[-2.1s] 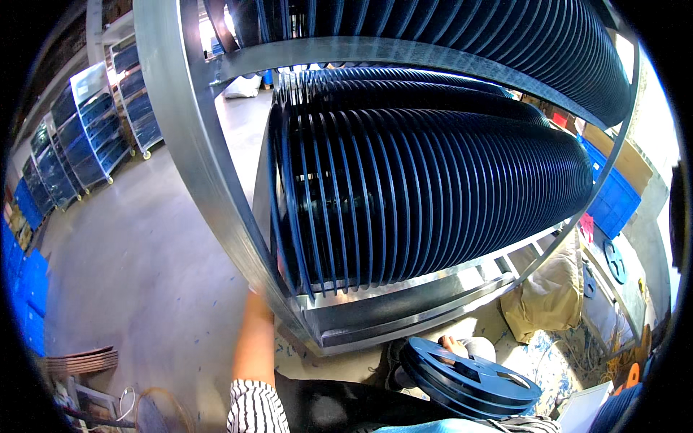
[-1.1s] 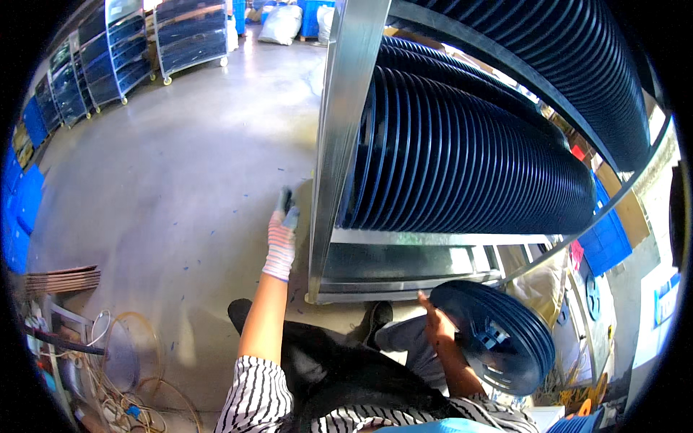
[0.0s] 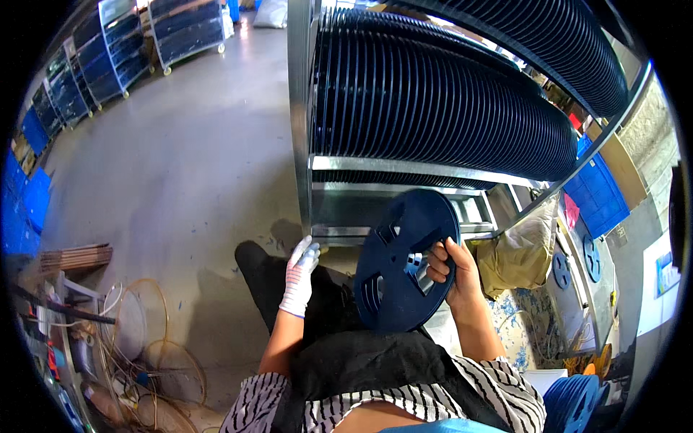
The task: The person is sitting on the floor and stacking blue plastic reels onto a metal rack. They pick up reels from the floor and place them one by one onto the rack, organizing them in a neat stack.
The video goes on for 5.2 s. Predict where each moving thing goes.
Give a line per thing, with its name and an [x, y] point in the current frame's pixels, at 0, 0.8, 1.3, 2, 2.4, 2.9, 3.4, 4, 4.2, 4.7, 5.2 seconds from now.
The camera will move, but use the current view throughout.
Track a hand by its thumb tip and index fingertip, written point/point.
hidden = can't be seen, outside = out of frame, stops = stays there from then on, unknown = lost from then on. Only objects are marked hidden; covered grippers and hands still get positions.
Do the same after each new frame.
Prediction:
blue plastic reel: [403, 260] [354, 227] [330, 239] [215, 261] [218, 241] [256, 228] [294, 195] [325, 139] [335, 140] [335, 143] [370, 115]
blue plastic reel: [415, 262] [360, 236] [348, 246] [387, 248] [412, 232] [395, 202] [395, 202] [395, 202] [385, 214] [329, 248] [359, 239]
left hand: [309, 250]/[307, 237] [239, 277]/[229, 253] [349, 282]/[304, 247] [212, 299]/[241, 249] [214, 280]/[246, 231] [270, 281]/[281, 225] [278, 228]/[307, 189] [317, 151]/[321, 157] [321, 149]/[324, 153] [288, 156]/[303, 152] [319, 129]/[328, 119]
right hand: [450, 239]/[448, 240] [460, 227]/[456, 238] [407, 272]/[381, 253] [399, 240]/[406, 193] [425, 195]/[413, 175] [369, 152]/[358, 141] [365, 146]/[352, 135] [362, 147]/[348, 137] [399, 182]/[391, 175] [369, 195]/[369, 197] [424, 182]/[422, 173]

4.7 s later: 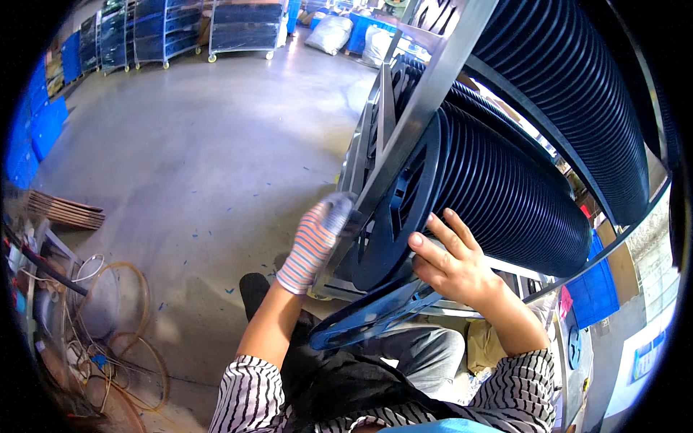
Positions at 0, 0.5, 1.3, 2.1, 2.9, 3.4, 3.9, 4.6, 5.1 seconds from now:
blue plastic reel: [398, 204] [430, 184] [427, 175] [431, 179] [430, 178] [430, 178] [423, 172] [418, 165] [397, 157]
blue plastic reel: [384, 309] [399, 301] [381, 281] [377, 281] [367, 264] [370, 264] [387, 289] [390, 286] [383, 257]
left hand: [346, 201]/[357, 200] [369, 179]/[378, 171] [387, 163]/[381, 147] [388, 163]/[386, 149] [386, 165]/[386, 151] [384, 158]/[382, 145] [387, 156]/[380, 143] [380, 154]/[373, 145] [362, 179]/[360, 161]
right hand: [419, 262]/[421, 265] [465, 259]/[467, 251] [455, 247]/[457, 236] [457, 242]/[456, 237] [447, 233]/[453, 215] [449, 232]/[452, 217] [475, 221]/[487, 205] [476, 208]/[496, 167] [458, 222]/[465, 219]

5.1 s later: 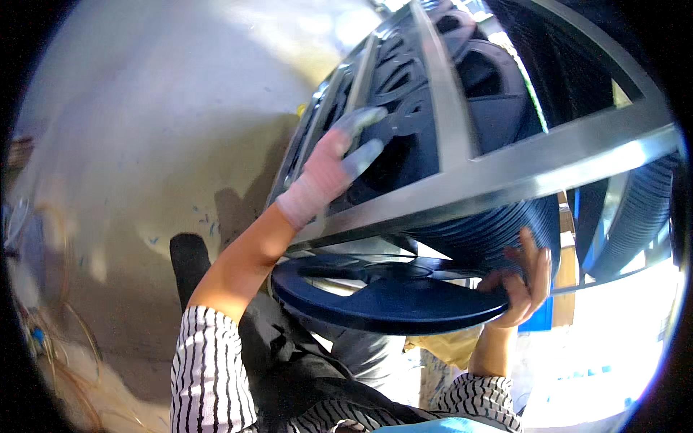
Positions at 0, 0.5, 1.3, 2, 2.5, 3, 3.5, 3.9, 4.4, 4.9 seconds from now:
blue plastic reel: [390, 290] [400, 313] [432, 343] [401, 315] [333, 288] [328, 295] [349, 311] [346, 305] [362, 312] [360, 310]
left hand: [369, 140]/[371, 111] [382, 239]/[405, 204] [366, 259]/[389, 228] [346, 305]/[356, 281] [309, 290]/[303, 270] [294, 312]/[304, 300] [332, 343]/[328, 316] [326, 328]/[321, 306] [350, 337]/[336, 316] [346, 339]/[331, 317]
right hand: [496, 263]/[511, 269] [464, 312]/[477, 292] [461, 366]/[465, 365] [437, 343]/[434, 333] [522, 281]/[529, 276] [524, 270]/[530, 271] [523, 267]/[527, 265] [523, 264]/[524, 262] stops

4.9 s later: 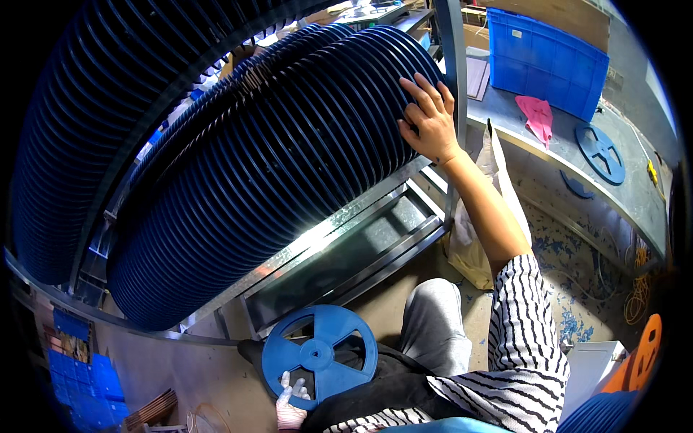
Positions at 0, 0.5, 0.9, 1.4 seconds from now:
right hand: [405, 120]/[411, 119] [396, 127]/[397, 126] [382, 132]/[382, 134] [372, 141]/[376, 141]

